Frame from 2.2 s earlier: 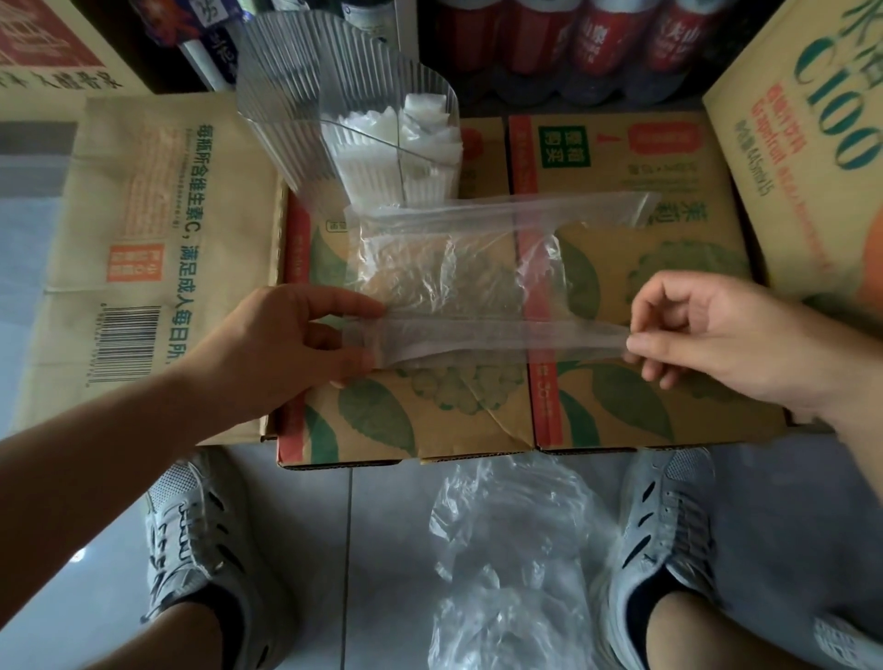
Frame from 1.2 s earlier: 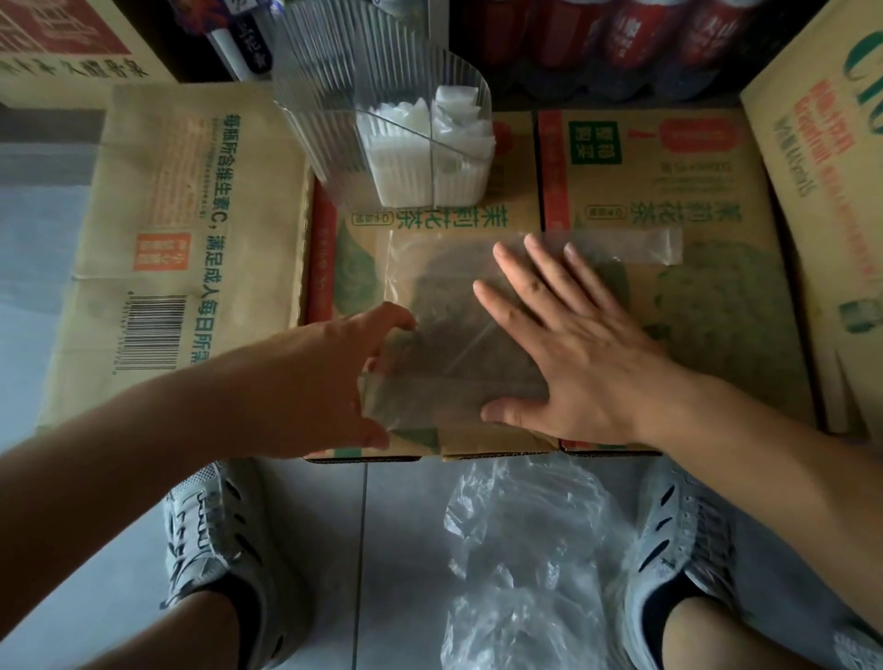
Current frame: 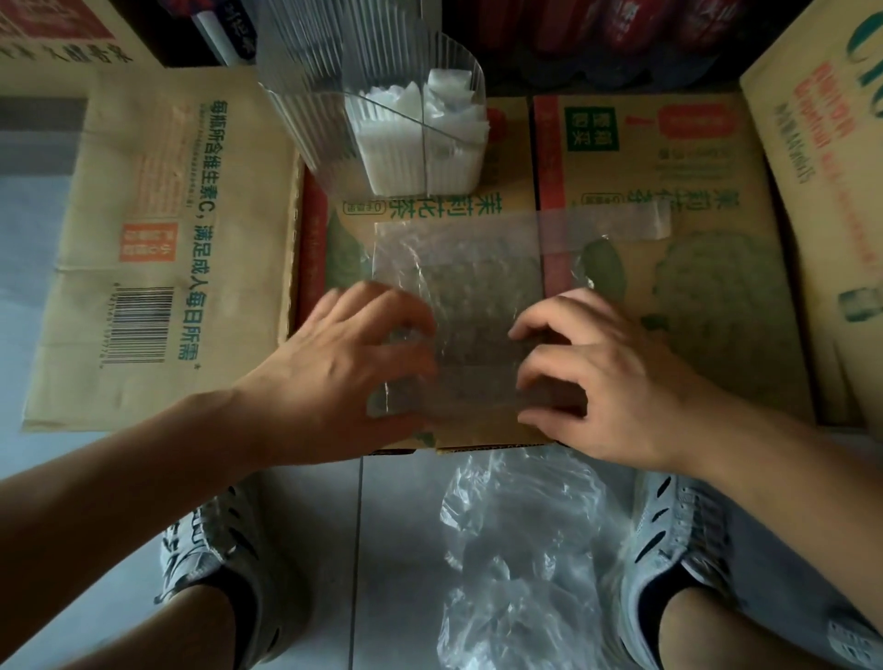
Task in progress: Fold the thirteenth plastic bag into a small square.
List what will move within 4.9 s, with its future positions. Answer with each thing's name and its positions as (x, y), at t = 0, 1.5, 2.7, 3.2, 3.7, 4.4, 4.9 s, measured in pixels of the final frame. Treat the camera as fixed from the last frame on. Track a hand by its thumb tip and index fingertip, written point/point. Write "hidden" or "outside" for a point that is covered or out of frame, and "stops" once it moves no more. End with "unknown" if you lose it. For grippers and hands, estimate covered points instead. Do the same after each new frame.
clear plastic bag: (486, 321) (465, 253) (471, 237) (485, 239) (484, 240) (487, 276) (488, 269)
left hand: (433, 421)/(429, 370) (390, 236)/(373, 212) (430, 310)/(417, 229) (437, 325)/(418, 227) (433, 311)/(423, 235) (422, 299)/(414, 301) (409, 238)/(386, 247)
right hand: (519, 421)/(529, 393) (517, 212)/(520, 215) (509, 180)/(519, 171) (537, 317)/(543, 240) (519, 278)/(517, 265) (522, 329)/(528, 304) (554, 251)/(564, 270)

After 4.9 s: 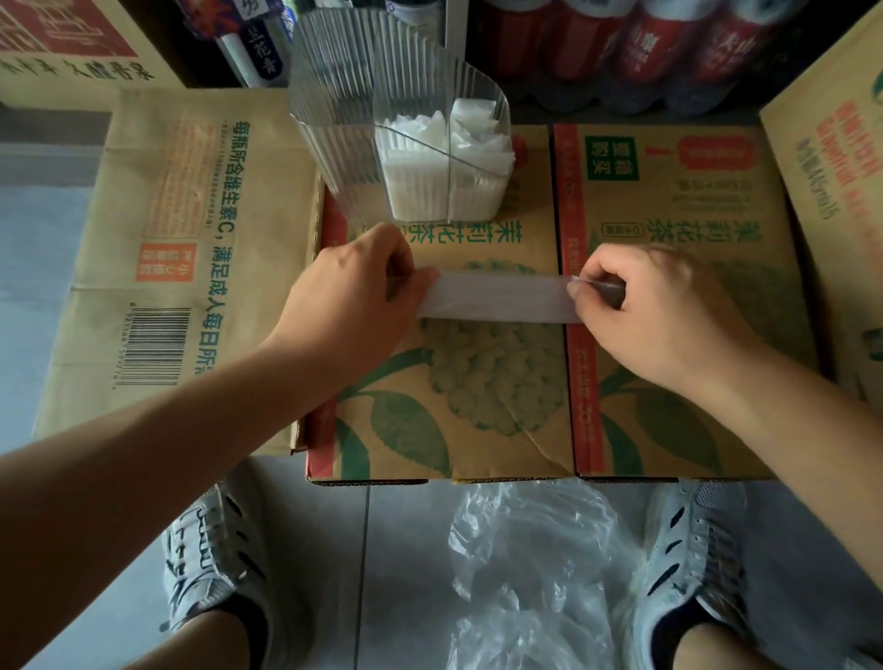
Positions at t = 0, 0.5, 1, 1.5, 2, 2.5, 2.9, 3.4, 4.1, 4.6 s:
clear plastic bag: (508, 297) (507, 294) (516, 293) (520, 290) (534, 291) (528, 291) (507, 294) (506, 301) (509, 303) (519, 288)
left hand: (429, 265)/(405, 273) (420, 279)/(394, 254) (466, 340)/(468, 262) (462, 352)/(448, 255) (445, 344)/(445, 256) (446, 344)/(446, 256) (448, 291)/(450, 268) (487, 299)/(475, 254) (487, 286)/(495, 289) (507, 331)/(506, 314)
right hand: (574, 280)/(584, 299) (572, 280)/(582, 291) (573, 276)/(582, 291) (610, 277)/(626, 267) (483, 361)/(493, 277) (573, 334)/(600, 264) (524, 330)/(531, 307) (531, 337)/(529, 317) (534, 350)/(530, 317) (512, 349)/(509, 332)

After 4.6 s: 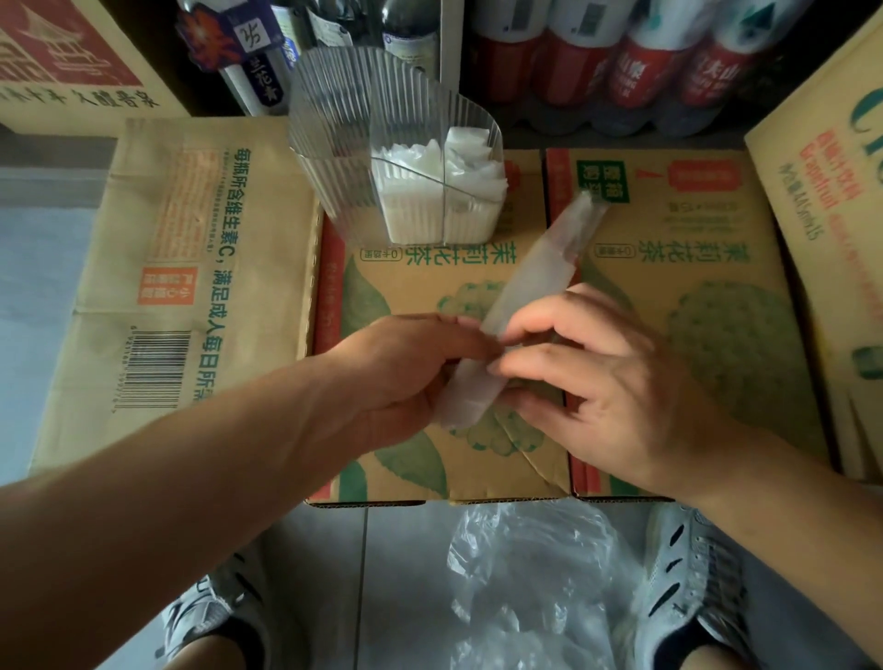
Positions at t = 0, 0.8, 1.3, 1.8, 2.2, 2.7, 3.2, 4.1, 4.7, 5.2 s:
clear plastic bag: (513, 311) (532, 323) (539, 341) (532, 355) (524, 356) (523, 356) (518, 359) (487, 344) (481, 349) (521, 359)
left hand: (503, 352)/(502, 335) (493, 367)/(533, 301) (506, 419)/(576, 359) (520, 381)/(551, 379) (534, 388)/(520, 356) (508, 382)/(505, 383) (496, 392)/(503, 379) (489, 343)/(519, 340) (494, 366)/(519, 351) (495, 357)/(551, 363)
right hand: (507, 371)/(504, 354) (563, 316)/(547, 309) (555, 297)/(539, 290) (541, 306)/(546, 302) (532, 305)/(540, 298) (552, 295)/(557, 283) (547, 304)/(543, 302) (502, 391)/(498, 381) (490, 388)/(485, 385) (512, 332)/(512, 332)

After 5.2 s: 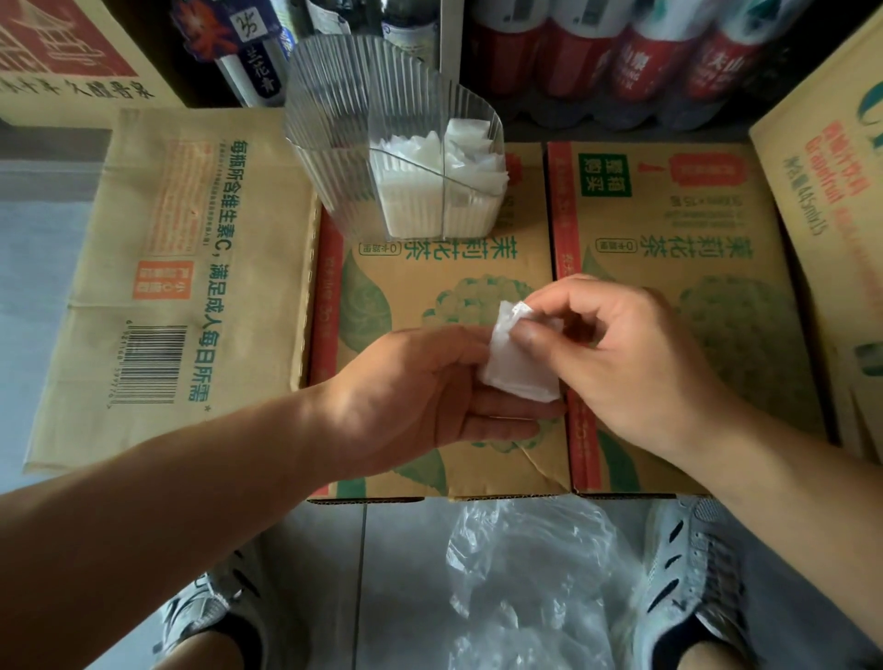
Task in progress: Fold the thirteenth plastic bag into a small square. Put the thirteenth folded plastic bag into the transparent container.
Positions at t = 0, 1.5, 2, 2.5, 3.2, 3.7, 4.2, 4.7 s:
clear plastic bag: (521, 355) (442, 299) (435, 67) (409, 105) (418, 148) (416, 157) (408, 158) (408, 158)
left hand: (495, 353)/(552, 359) (445, 324)/(454, 313) (353, 231)/(338, 221) (376, 213)/(322, 125) (371, 213)/(331, 116) (372, 211)/(335, 125) (342, 244)/(295, 220) (490, 553)/(477, 577)
right hand: (512, 327)/(512, 328) (438, 298)/(433, 278) (465, 52)/(472, 26) (417, 120)/(418, 93) (383, 224)/(413, 101) (410, 211)/(437, 141) (496, 327)/(498, 331) (586, 621)/(591, 611)

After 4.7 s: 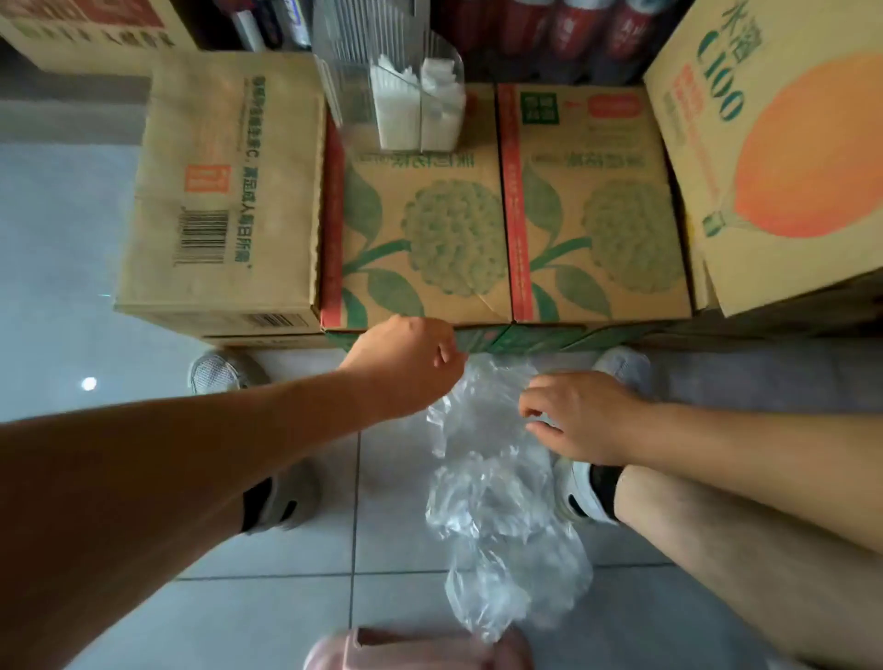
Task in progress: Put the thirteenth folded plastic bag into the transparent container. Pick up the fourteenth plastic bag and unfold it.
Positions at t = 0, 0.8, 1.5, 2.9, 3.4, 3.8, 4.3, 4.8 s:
clear plastic bag: (486, 407) (496, 404) (472, 236) (454, 220) (453, 217) (453, 260) (424, 230) (426, 238)
left hand: (456, 353)/(447, 369) (486, 393)/(468, 404) (492, 141)/(478, 172) (380, 149)/(382, 164) (374, 166)/(377, 177) (456, 152)/(444, 151) (381, 140)/(386, 151) (371, 136)/(378, 155)
right hand: (525, 417)/(530, 416) (514, 396)/(525, 401) (531, 193)/(537, 180) (533, 130)/(526, 137) (491, 160)/(498, 149) (456, 193)/(456, 162) (487, 168)/(496, 174) (516, 202)/(516, 208)

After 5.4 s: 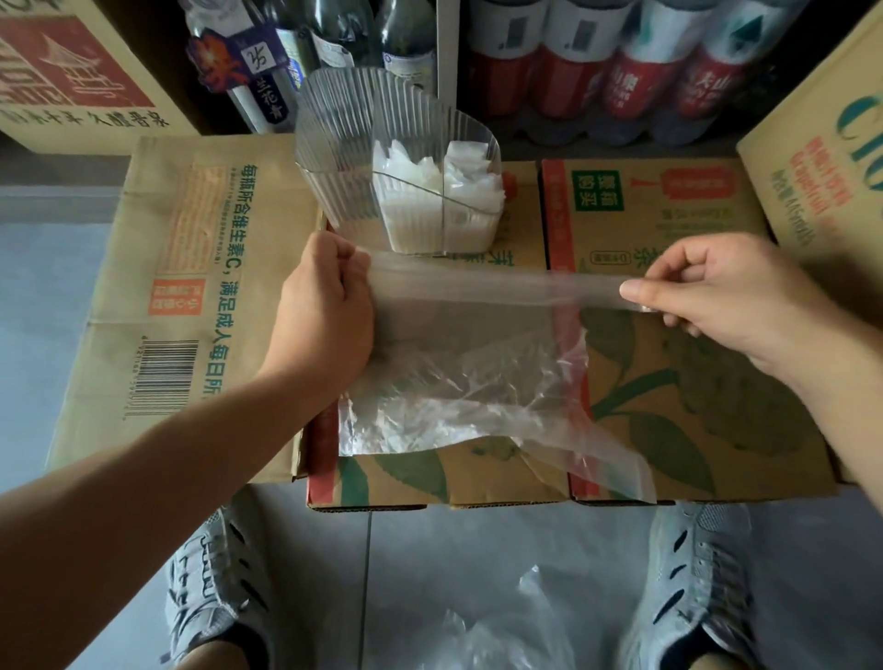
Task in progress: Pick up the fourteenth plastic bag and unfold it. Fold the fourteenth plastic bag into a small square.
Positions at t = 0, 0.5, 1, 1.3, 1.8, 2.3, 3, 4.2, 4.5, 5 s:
clear plastic bag: (469, 359) (473, 350) (481, 336) (486, 334) (491, 336) (495, 353) (472, 360) (485, 358) (485, 344) (484, 317)
left hand: (351, 248)/(356, 266) (363, 280)/(340, 303) (389, 399)/(394, 393) (391, 396)/(401, 395) (427, 421)/(414, 390) (408, 443)/(393, 398) (460, 411)/(432, 301) (441, 463)/(433, 435) (431, 388)/(430, 384) (425, 316)/(393, 313)
right hand: (619, 286)/(640, 294) (640, 341)/(652, 340) (652, 373)/(655, 369) (659, 386)/(667, 369) (642, 361)/(640, 356) (699, 389)/(694, 401) (494, 423)/(501, 329) (527, 426)/(536, 428) (523, 452)/(530, 418) (549, 320)/(554, 323)

